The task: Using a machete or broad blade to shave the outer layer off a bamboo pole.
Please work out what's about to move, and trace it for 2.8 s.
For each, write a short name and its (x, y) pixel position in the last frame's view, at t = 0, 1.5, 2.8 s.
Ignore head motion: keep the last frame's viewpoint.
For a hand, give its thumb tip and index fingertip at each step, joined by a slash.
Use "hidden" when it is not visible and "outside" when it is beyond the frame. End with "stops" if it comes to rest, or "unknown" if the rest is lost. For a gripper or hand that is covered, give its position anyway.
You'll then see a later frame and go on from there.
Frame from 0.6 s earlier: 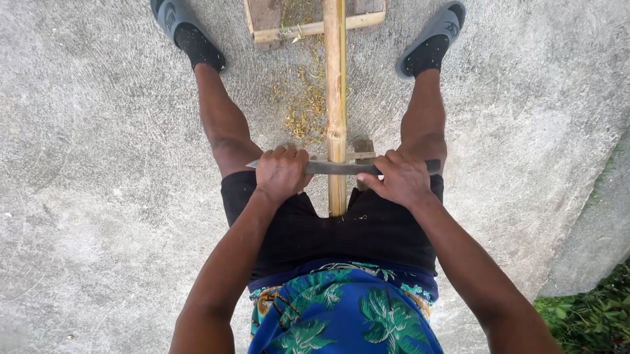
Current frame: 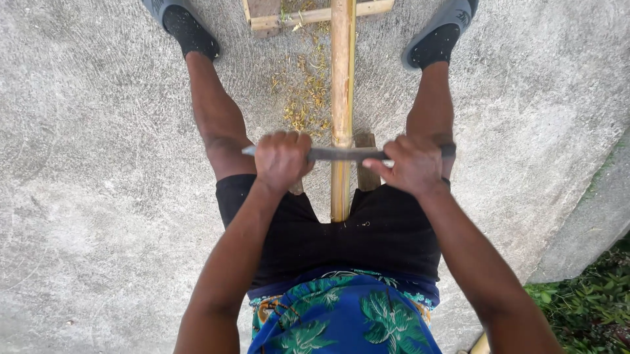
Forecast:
dark-bladed machete: (346, 153) outside (348, 119)
right hand: (366, 160)/(394, 156) (382, 10)/(408, 8) (364, 121)/(389, 127)

